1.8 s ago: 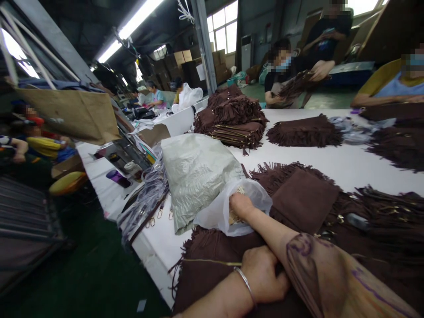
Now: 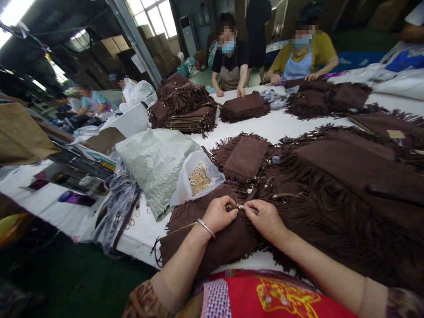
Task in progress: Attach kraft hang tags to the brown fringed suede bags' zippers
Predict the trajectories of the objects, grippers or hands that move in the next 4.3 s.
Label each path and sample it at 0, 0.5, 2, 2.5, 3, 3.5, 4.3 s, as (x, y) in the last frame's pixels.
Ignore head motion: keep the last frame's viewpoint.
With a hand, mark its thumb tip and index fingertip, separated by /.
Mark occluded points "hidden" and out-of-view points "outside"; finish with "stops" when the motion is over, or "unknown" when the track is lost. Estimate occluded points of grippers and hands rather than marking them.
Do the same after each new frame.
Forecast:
brown fringed suede bag: (209, 234) (208, 234) (216, 233) (216, 230) (219, 229) (218, 235) (218, 235)
kraft hang tag with string: hidden hidden hidden (265, 211) (265, 213) (262, 223) (252, 219)
left hand: (236, 210)/(237, 208) (237, 213)/(236, 208) (239, 218)/(240, 213) (243, 219)/(244, 208) (240, 213)/(242, 196) (242, 192)/(238, 184) (248, 196)/(244, 186)
right hand: (247, 206)/(244, 209) (243, 207)/(240, 208) (250, 219)/(246, 221) (251, 220)/(244, 218) (255, 222)/(248, 213) (261, 221)/(254, 214) (248, 209)/(246, 215)

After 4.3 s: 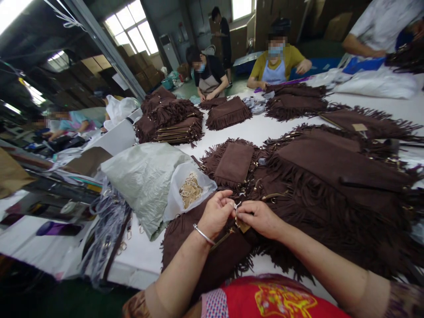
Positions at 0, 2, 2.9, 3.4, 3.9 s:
brown fringed suede bag: (212, 247) (215, 239) (298, 126) (319, 158) (328, 159)
right hand: (239, 215)/(237, 222) (249, 223)/(242, 208) (376, 77)/(360, 83) (359, 137)/(356, 141) (338, 155)/(344, 153)

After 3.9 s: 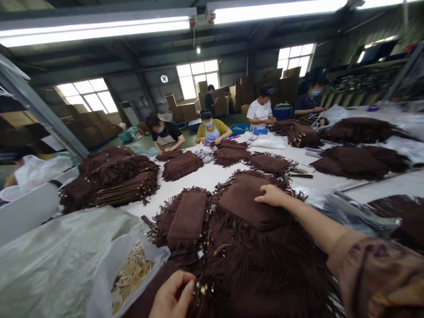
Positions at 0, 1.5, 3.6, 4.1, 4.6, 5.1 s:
brown fringed suede bag: (152, 296) outside hidden hidden outside outside
kraft hang tag with string: hidden hidden hidden hidden (114, 278) (110, 296)
left hand: (193, 280)/(194, 287) outside unknown
right hand: (256, 199)/(259, 196) (240, 251)/(232, 245) unknown

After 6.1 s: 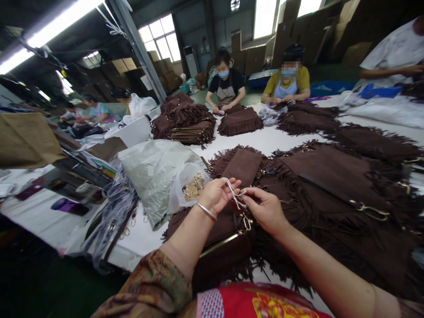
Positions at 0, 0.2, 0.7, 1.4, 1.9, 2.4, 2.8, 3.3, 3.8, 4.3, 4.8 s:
kraft hang tag with string: (240, 204) (244, 207) (241, 209) (246, 202) (256, 199) (259, 206) (274, 209) (269, 215) (267, 219) (270, 242) hidden
left hand: (229, 180)/(228, 179) (229, 181)/(228, 181) (233, 183)/(235, 182) (238, 189)/(242, 190) (265, 201)/(255, 191) (253, 192)/(251, 192) (232, 191)/(228, 192) (278, 221)/(277, 215) (266, 220)/(262, 224) (258, 238)/(256, 239) (253, 231)/(248, 230)
right hand: (243, 196)/(240, 193) (246, 195)/(244, 197) (250, 209)/(241, 198) (256, 199)/(252, 199) (261, 196)/(259, 195) (266, 196)/(263, 196) (282, 204)/(281, 203) (276, 210)/(276, 209) (282, 204)/(280, 203) (288, 213)/(287, 216) (257, 232)/(258, 233)

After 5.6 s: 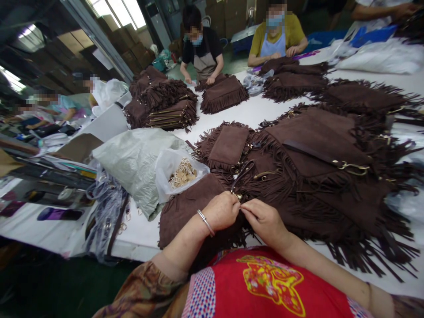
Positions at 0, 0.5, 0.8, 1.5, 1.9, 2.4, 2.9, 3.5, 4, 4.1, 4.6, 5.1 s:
kraft hang tag with string: hidden hidden hidden hidden (256, 215) (242, 208) (238, 205) (231, 200) (233, 198) (234, 199) (237, 202) (238, 199)
left hand: (239, 204)/(236, 212) (229, 200)/(230, 204) (229, 206)/(233, 211) (232, 207)/(233, 212) (226, 193)/(225, 198) (224, 181)/(223, 187) (220, 180)/(219, 185) (220, 177)/(221, 183) (230, 189)/(231, 194) (229, 187)/(229, 191) (232, 191)/(229, 195) (231, 190)/(228, 195)
right hand: (245, 211)/(238, 210) (246, 211)/(243, 215) (243, 210)/(242, 216) (240, 210)/(237, 212) (252, 217)/(247, 214) (246, 205)/(241, 197) (245, 202)/(237, 198) (232, 193)/(228, 198) (233, 191)/(233, 197) (233, 191)/(234, 197) (238, 196)/(234, 199) (239, 191)/(238, 196)

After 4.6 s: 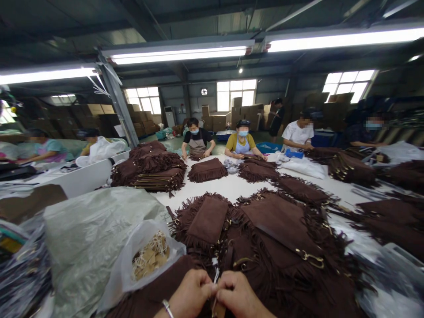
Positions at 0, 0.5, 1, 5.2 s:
left hand: (214, 287)/(210, 295) (213, 286)/(209, 293) (215, 282)/(220, 284) unknown
right hand: (220, 296)/(216, 301) (221, 288)/(221, 297) (222, 291)/(216, 292) (238, 188)/(243, 184)

